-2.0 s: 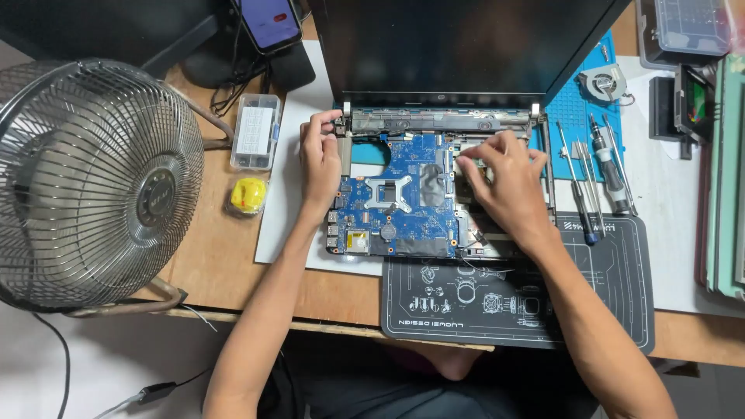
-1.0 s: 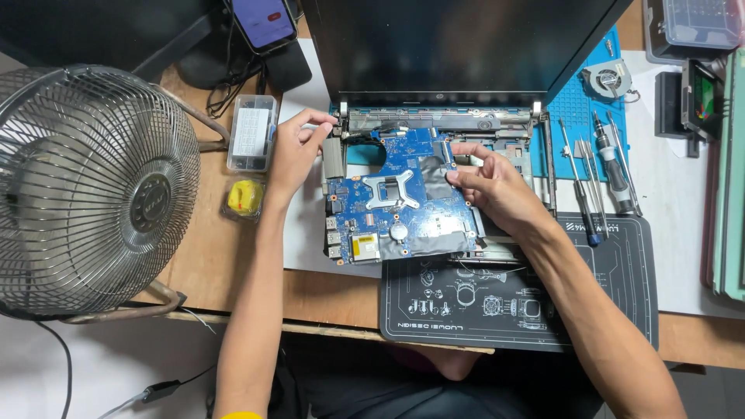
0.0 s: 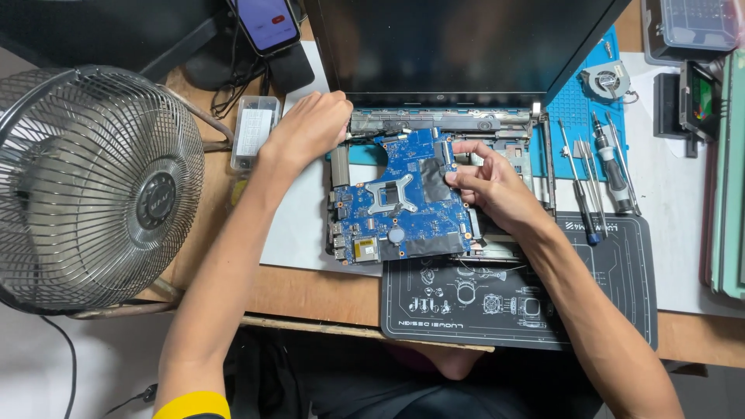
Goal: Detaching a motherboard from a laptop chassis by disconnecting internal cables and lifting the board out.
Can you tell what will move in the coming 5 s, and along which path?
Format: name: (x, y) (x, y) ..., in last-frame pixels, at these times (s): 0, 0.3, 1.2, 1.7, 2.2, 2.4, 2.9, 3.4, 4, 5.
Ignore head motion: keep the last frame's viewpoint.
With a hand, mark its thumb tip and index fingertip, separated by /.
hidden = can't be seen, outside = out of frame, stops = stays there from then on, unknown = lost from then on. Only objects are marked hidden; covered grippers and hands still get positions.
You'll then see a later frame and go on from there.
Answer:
blue laptop motherboard: (400, 197) (398, 198) (401, 198) (401, 215) (415, 166) (415, 154) (416, 161) (401, 152) (260, 161) (258, 158)
left hand: (338, 122)/(332, 131) (332, 125)/(327, 133) (333, 122)/(334, 128) (338, 98)/(338, 100) (320, 108)/(381, 138) (315, 110)/(356, 158) (378, 160)/(386, 151) (346, 145)/(364, 140) (313, 117)/(349, 146) (303, 108)/(346, 144)
right hand: (450, 180)/(448, 150) (451, 181)/(449, 152) (452, 180)/(450, 152) (452, 183)/(445, 150) (482, 157)/(483, 119) (488, 151)/(493, 118) (504, 136)/(490, 122) (499, 136)/(465, 136) (487, 139)/(459, 139) (483, 140)/(458, 139)

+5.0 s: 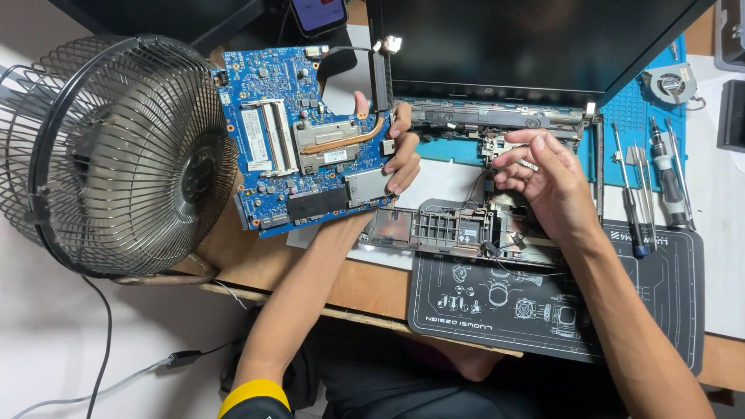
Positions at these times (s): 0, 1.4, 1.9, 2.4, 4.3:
blue laptop motherboard: (305, 140) (330, 160) (337, 156) (323, 155) (297, 181)
HP laptop chassis with screen: (489, 114) (489, 114) (489, 114) (489, 114) (468, 86)
left hand: (354, 92)/(396, 132) (370, 99)/(404, 133) (377, 97)/(404, 140) (366, 91)/(394, 138) (331, 98)/(372, 133)
right hand: (539, 138)/(510, 135) (560, 153)/(549, 173) (554, 79)/(582, 45) unknown

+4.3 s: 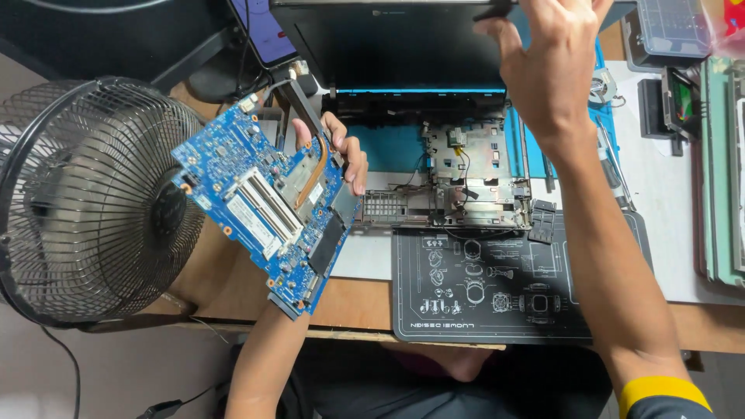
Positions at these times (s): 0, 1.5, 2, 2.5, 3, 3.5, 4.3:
blue laptop motherboard: (274, 200) (304, 199) (321, 207) (330, 213) (298, 223) (289, 230) (310, 225)
HP laptop chassis with screen: (425, 99) (432, 100) (432, 100) (432, 100) (424, 112) (429, 116) (436, 119)
left hand: (299, 120)/(341, 148) (367, 136)/(398, 175) (389, 150)/(413, 189) (398, 163)/(421, 197) (366, 154)/(429, 153) (354, 159)/(408, 131) (384, 167)/(434, 199)
right hand: (488, 20)/(497, 1) (531, 139)/(532, 140) (540, 133)/(545, 123) (518, 45)/outside (530, 125)/(542, 103) (546, 144)/(544, 119) (515, 36)/(511, 43)

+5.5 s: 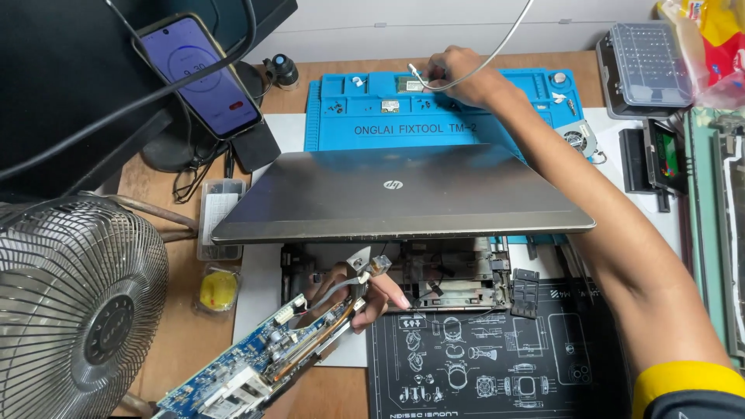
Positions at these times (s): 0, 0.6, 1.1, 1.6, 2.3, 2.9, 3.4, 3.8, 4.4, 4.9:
blue laptop motherboard: (262, 358) (286, 362) (331, 347) (311, 328) (331, 312) (324, 311) (293, 314) (282, 305) (291, 288) (301, 298)
HP laptop chassis with screen: (398, 207) (398, 207) (398, 207) (381, 217) (372, 213) (379, 247) (389, 292) stops
green RAM stick: (413, 84) (497, 76) (697, 155) (465, 229) (467, 102) (454, 204) (448, 252) (409, 308) (393, 302) (418, 294)
left hand: (309, 290)/(403, 304) (354, 301)/(421, 311) (391, 281)/(436, 309) (386, 267)/(434, 313) (398, 253)/(441, 301) (384, 251)/(434, 294) (346, 235)/(409, 264) (327, 230)/(395, 253) (338, 220)/(399, 243) (335, 221)/(382, 255)
right hand: (430, 86)/(429, 81) (498, 85)/(506, 78) (652, 164)/(634, 163) (440, 254)/(454, 228) (439, 96)/(462, 99) unknown

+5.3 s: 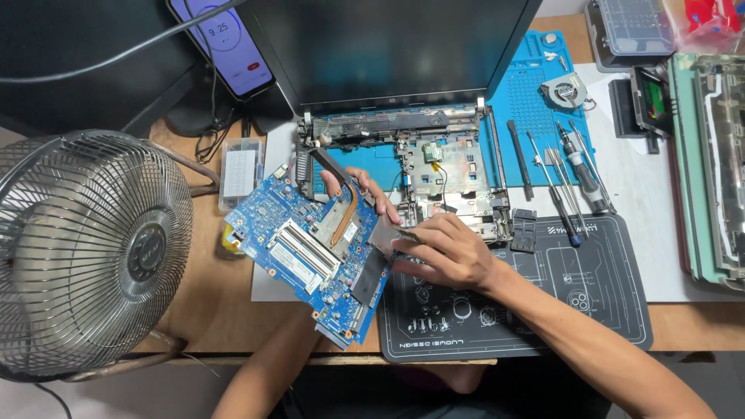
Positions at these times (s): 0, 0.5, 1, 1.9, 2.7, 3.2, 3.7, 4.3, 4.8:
blue laptop motherboard: (317, 247) (335, 245) (372, 228) (432, 207) (421, 171) (429, 171) (417, 181) (405, 175) (418, 154)
green RAM stick: (410, 235) (423, 216) (458, 202) (489, 150) hidden hidden hidden hidden (509, 147)
left hand: (323, 171)/(367, 184) (310, 174)/(366, 168) (330, 167)/(386, 150) (366, 176)/(382, 170) (375, 180)/(354, 168) (354, 191)/(367, 151) (319, 162)/(389, 147) (319, 149)/(374, 145) (339, 110)/(391, 114)
right hand: (394, 260)/(397, 246) (411, 234)/(403, 226) (451, 207)/(434, 203) (465, 184)/(466, 158) (495, 167)/(478, 164) (504, 164)/(489, 164) (486, 166)/(471, 165) (476, 158)/(462, 153) (507, 157)/(517, 139)

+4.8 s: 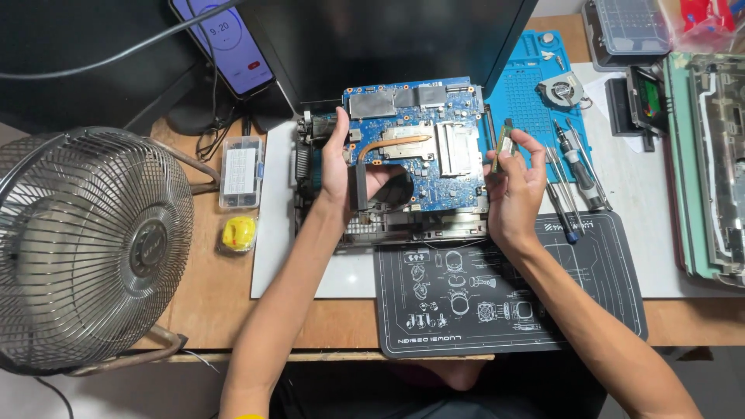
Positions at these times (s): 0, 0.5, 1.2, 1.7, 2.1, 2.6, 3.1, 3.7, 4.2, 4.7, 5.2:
blue laptop motherboard: (414, 149) (420, 170) (423, 172) (422, 168) (421, 169) (413, 160) stops
green RAM stick: (504, 142) (509, 142) (526, 125) (512, 126) (496, 136) (479, 144) (473, 147) (470, 148) (466, 151) (461, 159) (461, 159)
left hand: (337, 105)/(388, 110) (350, 129)/(395, 131) (355, 138)/(398, 136) (352, 140)/(392, 136) (351, 141)/(392, 134) (338, 140)/(379, 133) (337, 138)/(378, 132) (346, 140)/(381, 134) stops
right hand: (503, 152)/(512, 134) (505, 144)/(519, 134) (528, 130)/(543, 115) (514, 134)/(525, 121) (502, 142)/(510, 126) (485, 149)/(499, 126) (476, 152)/(490, 132) (474, 152)/(485, 134) (473, 158)/(480, 139) (467, 164)/(473, 143) (467, 164)/(472, 143)

